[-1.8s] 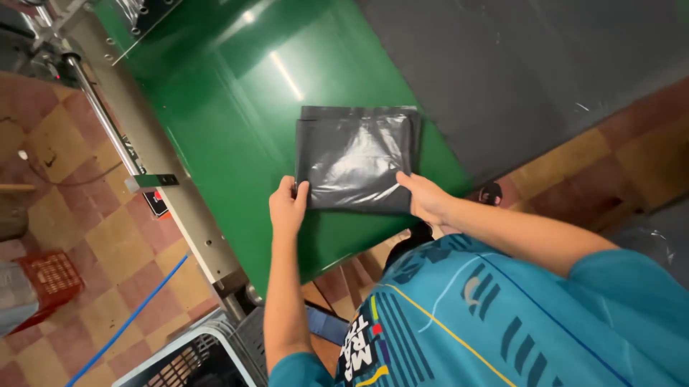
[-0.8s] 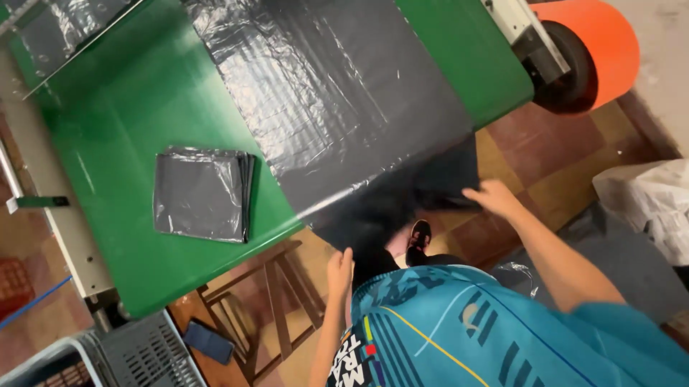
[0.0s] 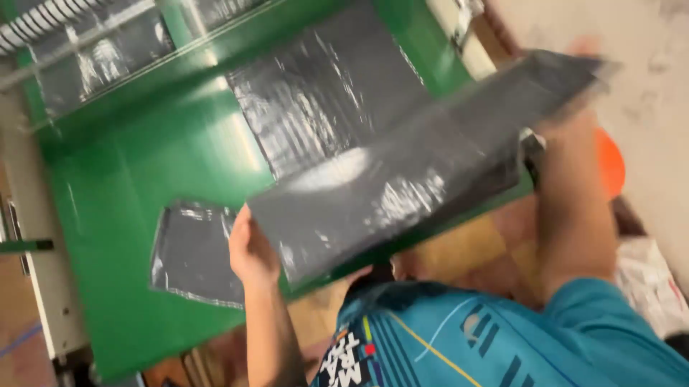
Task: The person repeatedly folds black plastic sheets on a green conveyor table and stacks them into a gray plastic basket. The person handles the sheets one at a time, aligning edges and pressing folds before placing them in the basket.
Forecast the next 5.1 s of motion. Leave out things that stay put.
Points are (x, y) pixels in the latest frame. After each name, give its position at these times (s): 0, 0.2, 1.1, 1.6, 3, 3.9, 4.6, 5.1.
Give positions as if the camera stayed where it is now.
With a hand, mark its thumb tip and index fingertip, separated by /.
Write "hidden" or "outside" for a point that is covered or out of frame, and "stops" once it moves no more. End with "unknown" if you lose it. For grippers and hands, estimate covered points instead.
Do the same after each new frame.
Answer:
black plastic sheet: (196, 253) (196, 253) (196, 253) (196, 253) (196, 253) (196, 253) (212, 261) (184, 294)
black plastic sheet: (393, 167) (356, 128) (357, 107) (357, 149) (410, 174) (420, 158) (216, 245) (199, 271)
left hand: (247, 225)/(254, 200) (265, 145)/(258, 134) (337, 106)/(330, 95) (244, 165)/(269, 160) (360, 141)/(384, 178) (369, 162)/(358, 164) (169, 245)/(154, 248) (126, 319)/(110, 316)
right hand: (591, 50)/(577, 77) (410, 23)/(392, 31) (356, 21)/(349, 3) (446, 139)/(438, 142) (460, 215)/(450, 208) (455, 175)/(457, 169) (231, 256)/(239, 240) (217, 265)/(199, 235)

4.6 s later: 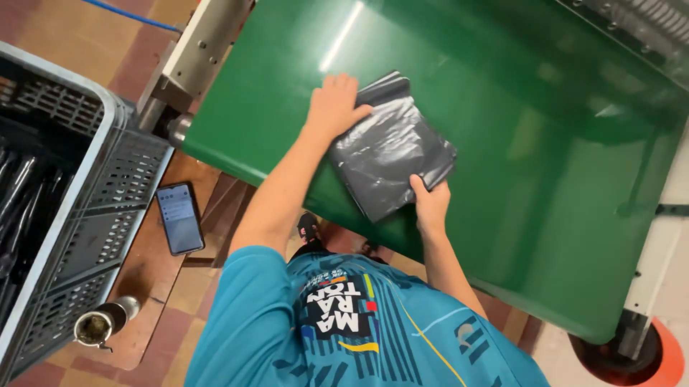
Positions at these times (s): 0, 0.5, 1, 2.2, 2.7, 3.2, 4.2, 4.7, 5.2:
black plastic sheet: (379, 156) (387, 172) outside hidden hidden hidden hidden hidden hidden
black plastic sheet: (390, 146) (388, 170) outside hidden hidden hidden hidden hidden hidden
black plastic sheet: hidden hidden (180, 101) (330, 146) (383, 153) (383, 137) (398, 64) (403, 57) (403, 58)
black plastic sheet: hidden hidden hidden (518, 208) (535, 190) stops
left hand: (373, 109)/(353, 93) (373, 157)/(366, 139) (139, 383)/(128, 383) (235, 261)/(253, 254) (223, 261)/(266, 225) (124, 187)/(126, 185) (288, 93)/(271, 107) (316, 16)/(306, 24) (328, 26)/(318, 3)
right hand: (414, 176)/(424, 168) (424, 179)/(440, 143) outside (503, 334)/(519, 335) (398, 255)/(424, 213) (418, 236)/(415, 230) (455, 133)/(463, 130) (490, 18)/(513, 3) (464, 19)/(479, 14)

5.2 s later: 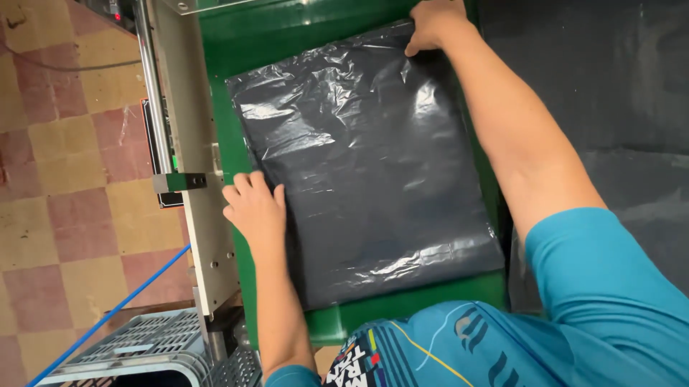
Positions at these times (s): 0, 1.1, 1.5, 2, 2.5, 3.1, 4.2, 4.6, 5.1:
black plastic sheet: (366, 167) (381, 235) (365, 228) (394, 255) (364, 256) (348, 255) stops
black plastic sheet: (608, 129) (608, 129) (608, 129) (608, 129) (608, 129) (549, 172) (542, 134) (528, 135) (525, 138)
left hand: (281, 187)/(258, 183) (372, 210)/(361, 186) (342, 334)/(318, 287) (340, 263)/(362, 296) (349, 278)/(333, 268) (541, 329)/(524, 331) (557, 89)/(536, 77) (518, 6)/(500, 1) (647, 48)/(633, 39)
right hand: (404, 55)/(419, 30) (342, 251)/(350, 211) (411, 222)/(437, 187) (415, 326)/(410, 331) (681, 311)/(684, 311) outside outside outside outside

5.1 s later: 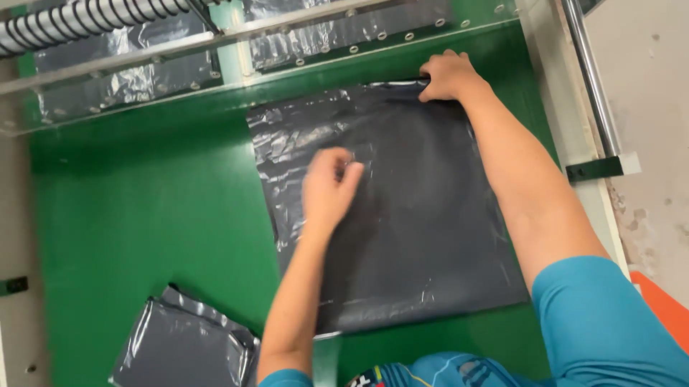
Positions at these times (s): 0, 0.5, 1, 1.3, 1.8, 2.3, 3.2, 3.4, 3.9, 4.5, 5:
black plastic sheet: (188, 344) (188, 344) (188, 344) (188, 344) (188, 344) (188, 344) (235, 328) (249, 307) (202, 346) outside hidden
black plastic sheet: (393, 206) (381, 260) (392, 277) (428, 307) (457, 278) (482, 322) outside (194, 362) outside outside hidden
left hand: (357, 167)/(349, 159) (257, 237)/(236, 212) (342, 350)/(337, 347) outside/(422, 374) (406, 276)/(387, 274) (441, 350)/(436, 343) outside (120, 380)/(110, 370) outside outside outside
right hand: (420, 99)/(422, 77) (486, 297)/(471, 297) (478, 330)/(471, 319) (424, 386)/(412, 372) (495, 324)/(486, 309) (508, 336)/(525, 316) outside outside/(237, 376) outside outside outside

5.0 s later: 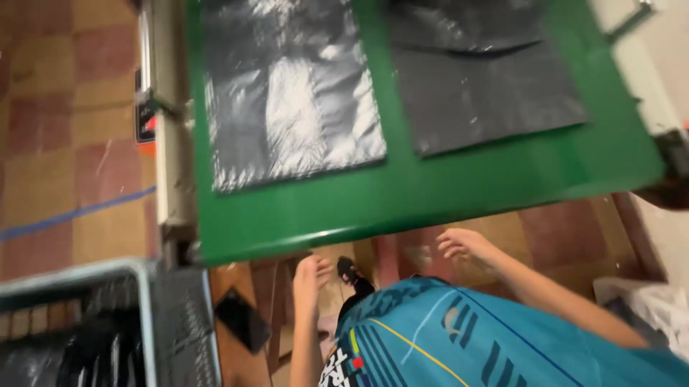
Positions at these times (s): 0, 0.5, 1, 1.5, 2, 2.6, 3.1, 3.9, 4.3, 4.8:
black plastic sheet: (291, 91) (290, 155) (286, 147) (269, 128) stops
black plastic sheet: (484, 70) (504, 144) (524, 177) (537, 170) (538, 180) (546, 169) (473, 83) (488, 62) (491, 63) (480, 73)
left hand: (309, 260)/(319, 257) (323, 273)/(342, 270) (386, 286)/(366, 294) (538, 213)/(533, 214) (570, 312)/(573, 310) (490, 186)/(495, 203) (402, 105)/(392, 115) (415, 153)/(406, 154) (482, 99)/(474, 76) (481, 74)/(475, 67)
right hand: (447, 232)/(439, 235) (517, 228)/(512, 223) (538, 269)/(541, 263) (547, 281)/(541, 278) (543, 289)/(536, 283) (605, 276)/(596, 262) outside (574, 139)/(586, 143) (526, 33)/(534, 4) (495, 6)/outside

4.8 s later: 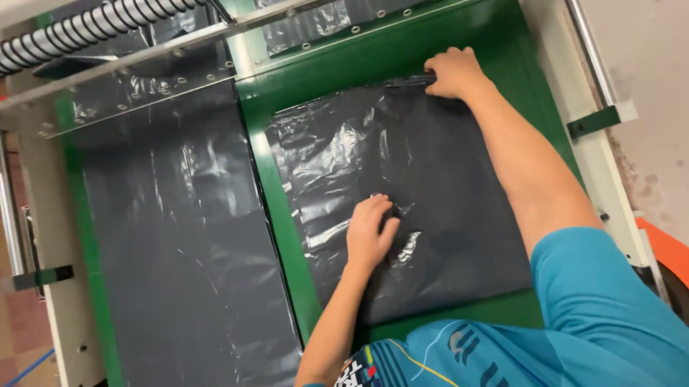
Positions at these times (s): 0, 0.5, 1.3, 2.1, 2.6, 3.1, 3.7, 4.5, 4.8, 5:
black plastic sheet: (178, 247) (178, 247) (178, 247) (178, 247) (223, 286) (251, 368) (271, 265) (262, 276) (270, 273) (272, 267)
black plastic sheet: (404, 199) (408, 246) (451, 279) (471, 256) stops
left hand: (396, 218)/(391, 205) (280, 220)/(311, 217) (458, 375)/(441, 355) (309, 362)/(306, 386) outside outside (162, 319)/(153, 306) (154, 260)/(154, 273) (157, 268)/(142, 285) (152, 269)/(137, 284)
right hand: (427, 91)/(427, 73) (515, 262)/(498, 263) (435, 355)/(437, 340) (477, 360)/(471, 367) outside outside (323, 241)/(313, 223) (294, 254)/(290, 251) (280, 194)/(282, 167) (267, 200)/(269, 166)

